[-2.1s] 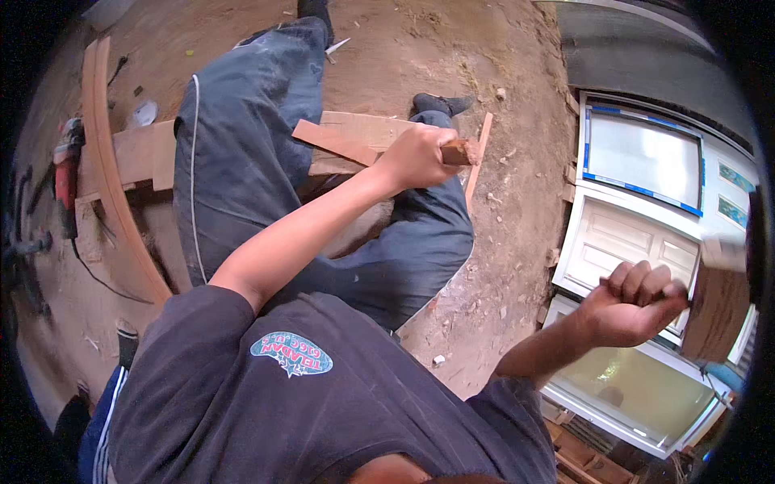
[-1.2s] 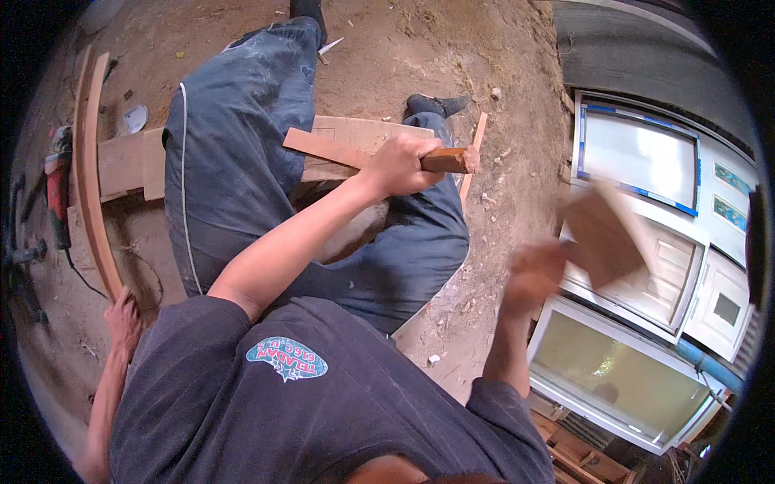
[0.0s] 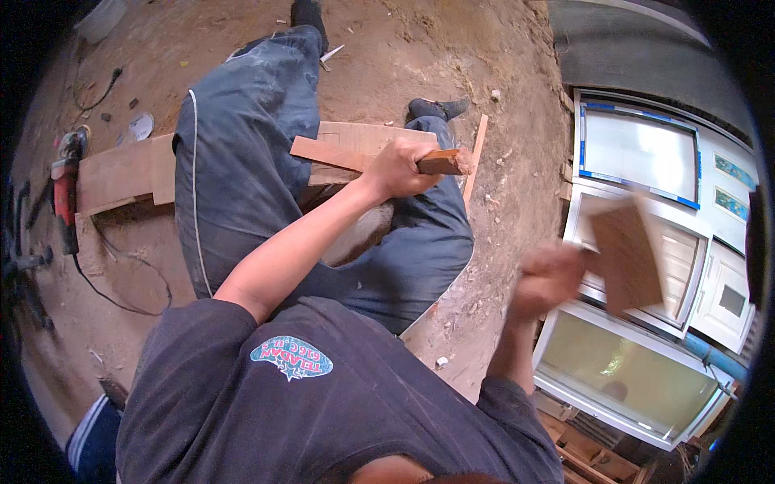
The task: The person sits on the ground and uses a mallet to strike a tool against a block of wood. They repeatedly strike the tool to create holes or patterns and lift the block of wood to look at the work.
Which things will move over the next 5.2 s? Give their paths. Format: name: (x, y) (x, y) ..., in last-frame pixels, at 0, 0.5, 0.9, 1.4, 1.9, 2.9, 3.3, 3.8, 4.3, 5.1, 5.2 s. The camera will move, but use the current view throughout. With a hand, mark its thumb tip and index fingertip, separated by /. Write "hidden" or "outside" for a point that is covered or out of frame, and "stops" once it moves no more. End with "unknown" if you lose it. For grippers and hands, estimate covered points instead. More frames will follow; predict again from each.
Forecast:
wooden mallet with drilled holes: (626, 254) (517, 195) (517, 193) (436, 224) (440, 174) (417, 162) (419, 163) (421, 167) (424, 164) (415, 147) (420, 149)
wide chisel with wooden handle: (432, 162) (429, 160) (427, 163) (475, 188) (509, 206) (509, 206) (509, 206) (509, 206) (509, 206) (481, 131) (525, 185)
left hand: (438, 175)/(439, 162) (440, 172)/(432, 162) (437, 176)/(429, 164) (441, 187)/(439, 138) (346, 171)/(351, 135) (335, 210)/(322, 215) (335, 179)/(319, 181) (328, 87)/(321, 80) (299, 95)/(307, 88) (350, 77)/(332, 75) (332, 90)/(315, 101)
right hand: (589, 272)/(569, 268) (516, 236)/(510, 239) (503, 228)/(495, 230) (424, 241)/(414, 252) (428, 192)/(414, 201) (403, 177)/(390, 189) (403, 178)/(395, 186) (407, 182)/(399, 191) (409, 195)/(405, 204) (403, 183)/(402, 177) (415, 189)/(422, 182)

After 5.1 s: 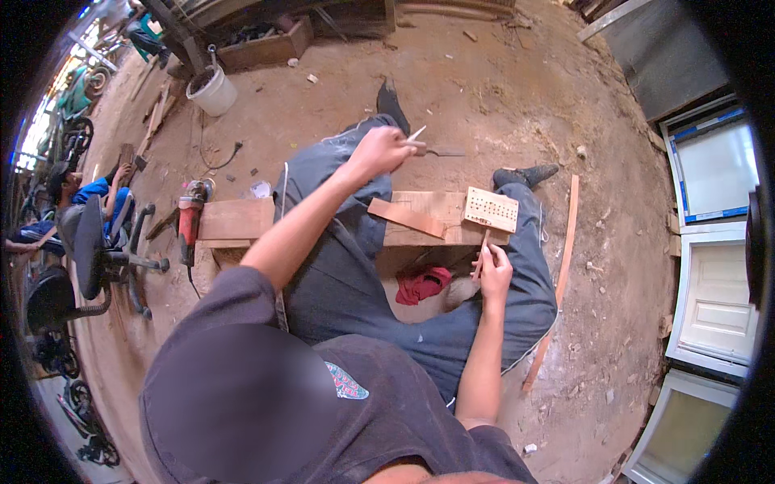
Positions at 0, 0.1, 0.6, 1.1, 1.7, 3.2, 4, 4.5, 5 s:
wide chisel with wooden handle: (423, 150) (405, 166) (411, 294) (471, 329) (478, 310) (482, 283) (475, 266) (476, 256) (474, 248)
left hand: (414, 150)/(402, 149) (393, 160)/(385, 172) (429, 285)/(429, 288) (456, 283)/(445, 288) (409, 241)/(417, 216) (415, 230)/(426, 213) stops
right hand: (484, 248)/(486, 243) (494, 252)/(503, 246) (425, 309)/(443, 273) (492, 320)/(499, 305) (480, 301)/(486, 301) (506, 314)/(502, 292) (505, 288)/(497, 267) (507, 281)/(493, 261) (505, 261)/(494, 246)

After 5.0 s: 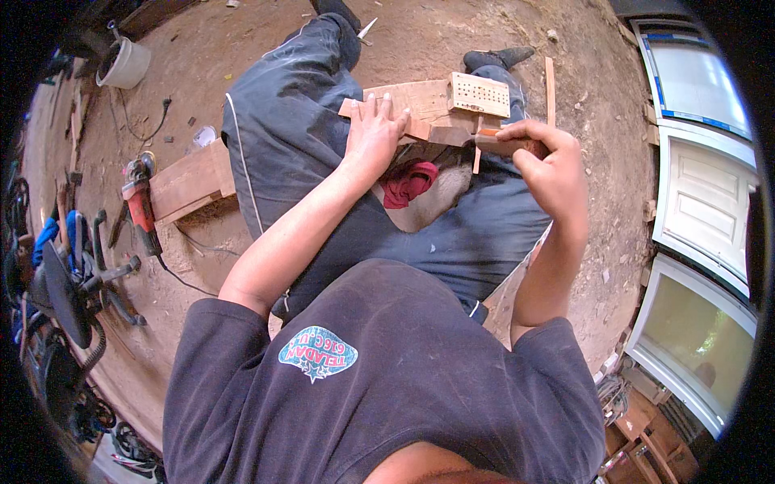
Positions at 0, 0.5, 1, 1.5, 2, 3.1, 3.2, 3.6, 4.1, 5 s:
wooden mallet with drilled holes: (480, 96) (480, 96) (480, 96) (480, 96) (480, 96) (475, 92) (477, 91) (542, 96) (552, 109) (553, 119)
wide chisel with wooden handle: (487, 140) (483, 111) (473, 123) (462, 94) (451, 95) (424, 93) (422, 90) (446, 99) (470, 104) (481, 110)
left hand: (396, 128)/(404, 109) (392, 127)/(406, 108) (393, 126)/(406, 107) (386, 121)/(399, 102) (436, 138)/(439, 83) (455, 89)/(441, 98) (454, 89)/(442, 98) (477, 104)/(465, 97) (488, 117)/(490, 94) (494, 120)/(489, 103)
right hand: (523, 153)/(507, 137) (512, 103)/(500, 96) (480, 127)/(490, 114) (444, 97)/(469, 92) (453, 111)/(469, 98) (478, 121)/(457, 133) (475, 118)/(459, 124) (540, 138)/(523, 142) (556, 157)/(560, 145) (568, 128)/(625, 96)

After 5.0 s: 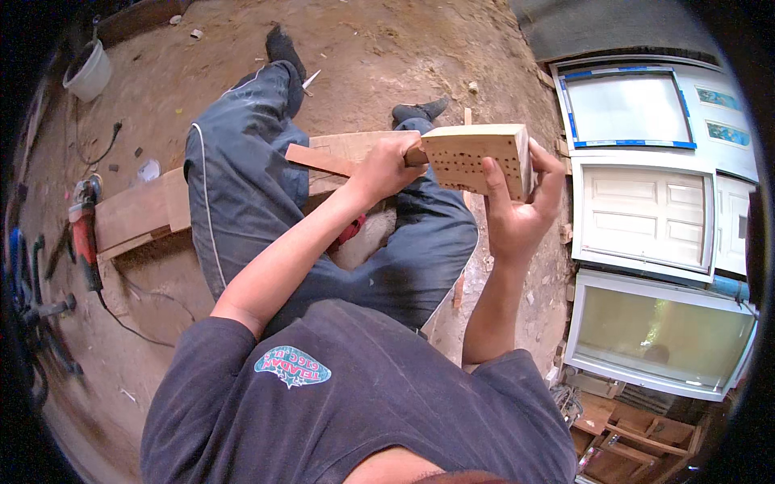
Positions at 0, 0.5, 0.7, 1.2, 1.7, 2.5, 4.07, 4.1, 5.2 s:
wooden mallet with drilled holes: (476, 160) (467, 151) (466, 144) (470, 153) (466, 151) (717, 265) (488, 179) (495, 175) (409, 181)
wide chisel with wooden handle: (413, 157) (417, 156) (411, 151) (409, 149) (408, 151) (418, 156) (417, 168) (414, 165) (378, 146)
left hand: (424, 165)/(421, 151) (427, 168)/(426, 153) (427, 164)/(426, 149) (423, 161)/(420, 148) (425, 164)/(424, 151) (428, 166)/(422, 152) (421, 176)/(420, 163) (420, 179)/(420, 165) (401, 149)/(391, 156)
right hand: (488, 164)/(533, 136) (483, 148)/(497, 103) (471, 138)/(500, 103) (461, 176)/(529, 138) (459, 172)/(517, 129) (674, 275)/(686, 255) (483, 197)/(551, 172) (488, 196)/(559, 172) (396, 203)/(384, 206)

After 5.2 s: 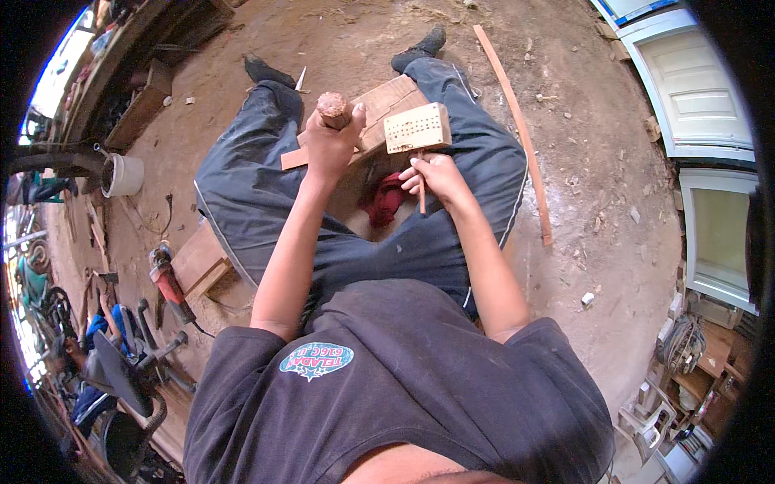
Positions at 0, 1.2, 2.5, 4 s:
wooden mallet with drilled holes: (417, 128) (437, 126) (469, 66) (422, 94)
wide chisel with wooden handle: (335, 117) (342, 114) (377, 111) (377, 116)
left hand: (361, 108)/(356, 119) (363, 104)/(354, 109) (390, 115)/(383, 100) (390, 114)/(380, 108)
right hand: (413, 156)/(404, 164) (445, 165)/(440, 177) (456, 141)/(454, 135) (452, 164)/(451, 147)

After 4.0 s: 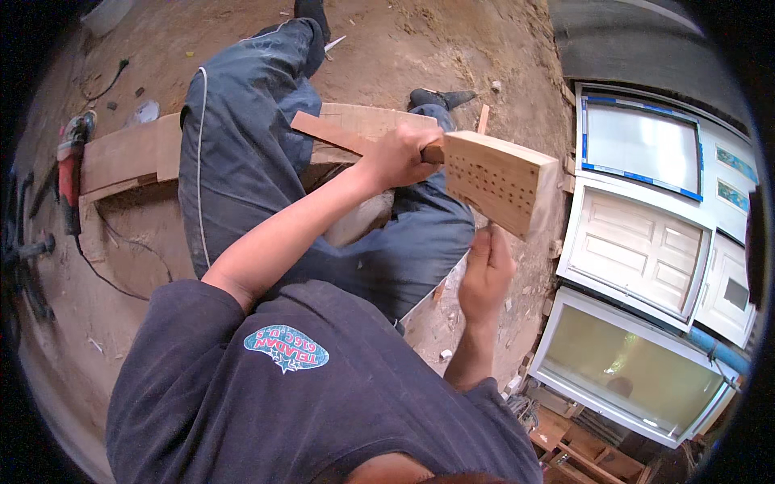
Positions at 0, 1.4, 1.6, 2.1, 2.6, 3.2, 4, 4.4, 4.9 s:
wooden mallet with drilled holes: (499, 181) (618, 230) (518, 194) (623, 242) (606, 216) (637, 218) (517, 195) (652, 283) (618, 221)
left hand: (441, 160)/(438, 150) (442, 170)/(435, 153) (443, 169)/(438, 152) (451, 169)/(444, 152) (450, 162)/(444, 148) (451, 172)/(440, 157) (450, 160)/(445, 149) stops
right hand: (487, 241)/(490, 228) (563, 264)/(543, 276) (492, 237)/(484, 251) (567, 255)/(545, 268) (559, 246)/(544, 268) (582, 247)/(570, 251) (505, 241)/(500, 241) (593, 279)/(576, 281) (574, 257)/(552, 271)

